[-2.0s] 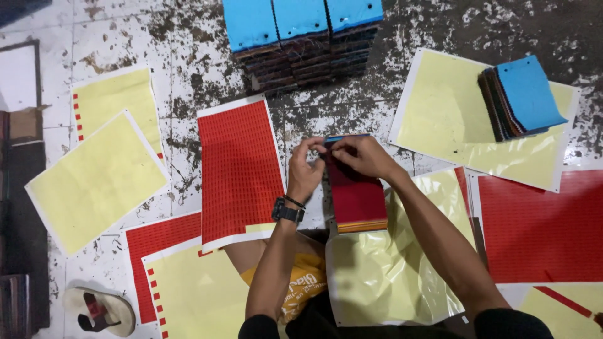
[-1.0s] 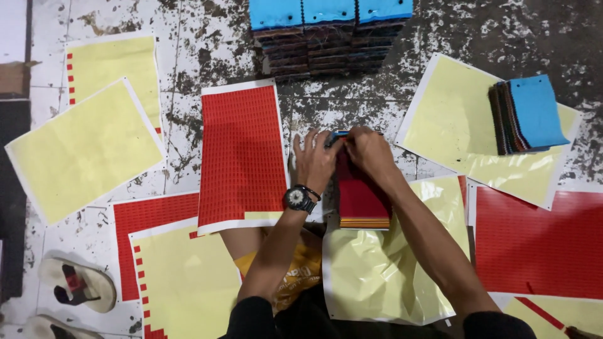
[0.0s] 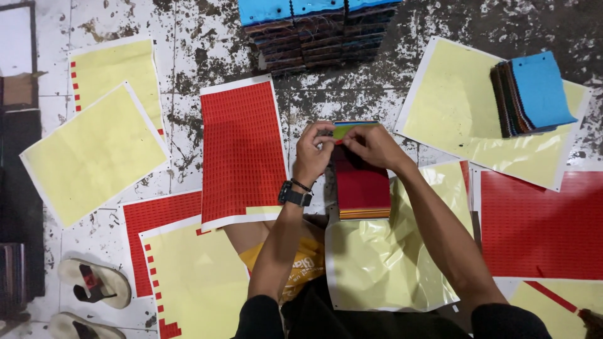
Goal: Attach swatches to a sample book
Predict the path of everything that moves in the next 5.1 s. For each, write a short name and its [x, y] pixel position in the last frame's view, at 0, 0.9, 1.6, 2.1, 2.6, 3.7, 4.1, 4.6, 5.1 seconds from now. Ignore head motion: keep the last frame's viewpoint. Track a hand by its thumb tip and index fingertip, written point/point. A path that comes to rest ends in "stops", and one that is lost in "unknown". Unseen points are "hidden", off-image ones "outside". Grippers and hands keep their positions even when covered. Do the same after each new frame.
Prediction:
left hand: [328, 143]/[335, 127] [326, 139]/[334, 134] [309, 138]/[311, 123] [329, 142]/[332, 128] [316, 143]/[327, 131] [316, 136]/[321, 127] [338, 123]/[344, 118] [318, 130]/[320, 125] [326, 141]/[336, 134]
right hand: [344, 145]/[344, 142] [344, 137]/[344, 135] [347, 132]/[353, 137] [346, 147]/[343, 143] [343, 134]/[344, 137] [348, 134]/[354, 140] [343, 152]/[339, 150] [347, 133]/[347, 134] [343, 142]/[345, 139]

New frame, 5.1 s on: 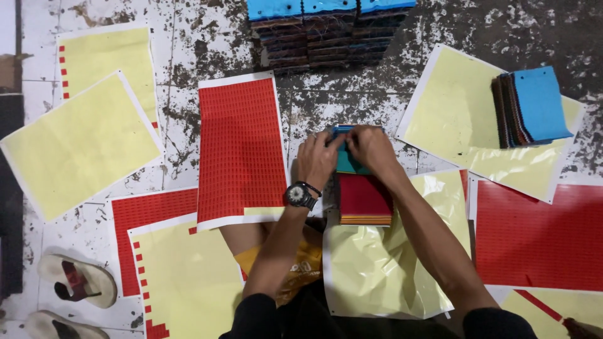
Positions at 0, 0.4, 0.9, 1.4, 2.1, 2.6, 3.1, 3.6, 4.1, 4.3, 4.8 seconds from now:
left hand: [332, 145]/[342, 139] [329, 147]/[340, 138] [319, 139]/[326, 130] [321, 136]/[326, 129] [337, 118]/[340, 115] [335, 140]/[340, 125] [343, 139]/[340, 127] [347, 140]/[357, 138] [342, 146]/[351, 143] [346, 149]/[354, 142] [346, 159]/[353, 142]
right hand: [348, 146]/[349, 143] [354, 134]/[355, 134] [354, 136]/[355, 132] [355, 140]/[357, 141] [354, 160]/[350, 158] [348, 143]/[349, 142] [359, 137]/[357, 133] [364, 171]/[361, 163] [364, 168]/[356, 157] [365, 179]/[359, 177] [369, 171]/[363, 166]

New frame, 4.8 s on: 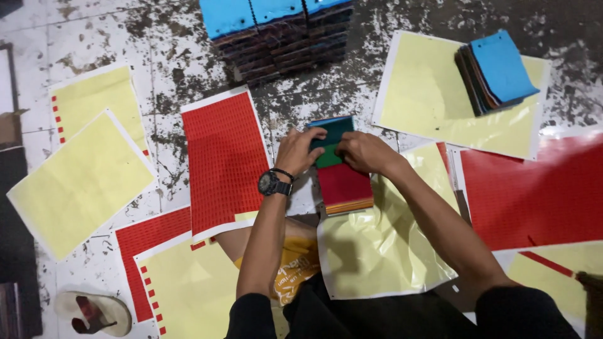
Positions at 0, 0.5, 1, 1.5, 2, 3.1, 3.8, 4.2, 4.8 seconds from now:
red sticker sheet: [226, 161] [226, 161] [226, 161] [233, 188] [235, 185] stops
left hand: [321, 151]/[325, 133] [307, 164]/[309, 150] [214, 240]/[217, 223] [195, 277]/[182, 273] [221, 269]/[223, 263] [245, 273]/[234, 269] [232, 279]/[223, 276] [222, 281]/[218, 282] [224, 273]/[190, 289]
right hand: [346, 158]/[340, 154] [339, 157]/[335, 149] [275, 221]/[265, 215] [228, 276]/[217, 249] [234, 278]/[223, 251] [257, 267]/[245, 265] [251, 276]/[242, 270] [237, 277]/[233, 254] [234, 274]/[231, 254]

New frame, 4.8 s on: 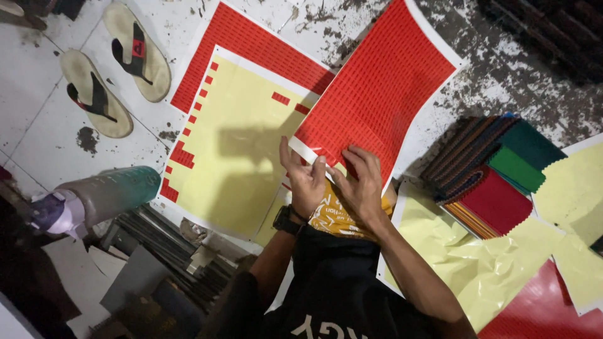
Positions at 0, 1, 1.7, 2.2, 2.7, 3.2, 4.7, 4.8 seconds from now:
left hand: [320, 159]/[280, 140] [322, 175]/[308, 163] [324, 164]/[278, 148] [324, 162]/[281, 141] [320, 162]/[284, 140] [321, 163]/[277, 142] [326, 157]/[270, 134] [327, 158]/[270, 134]
right hand: [329, 169]/[344, 151] [343, 172]/[339, 162] [328, 165]/[340, 153] [330, 163]/[336, 155] [327, 162]/[335, 152] [325, 165]/[331, 163] [322, 160]/[329, 150] [323, 159]/[330, 152]

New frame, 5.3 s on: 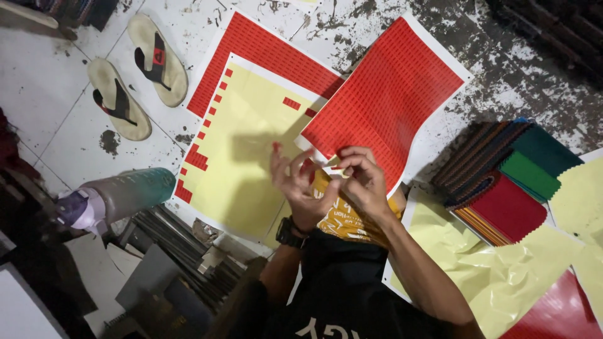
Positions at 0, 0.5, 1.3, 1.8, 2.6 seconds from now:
left hand: [340, 176]/[287, 156] [320, 143]/[264, 129] [333, 146]/[282, 135] [325, 141]/[281, 131] [314, 148]/[274, 132]
right hand: [342, 177]/[341, 165] [324, 163]/[337, 147] [331, 161]/[337, 155] [329, 161]/[335, 159] [328, 161]/[339, 145]

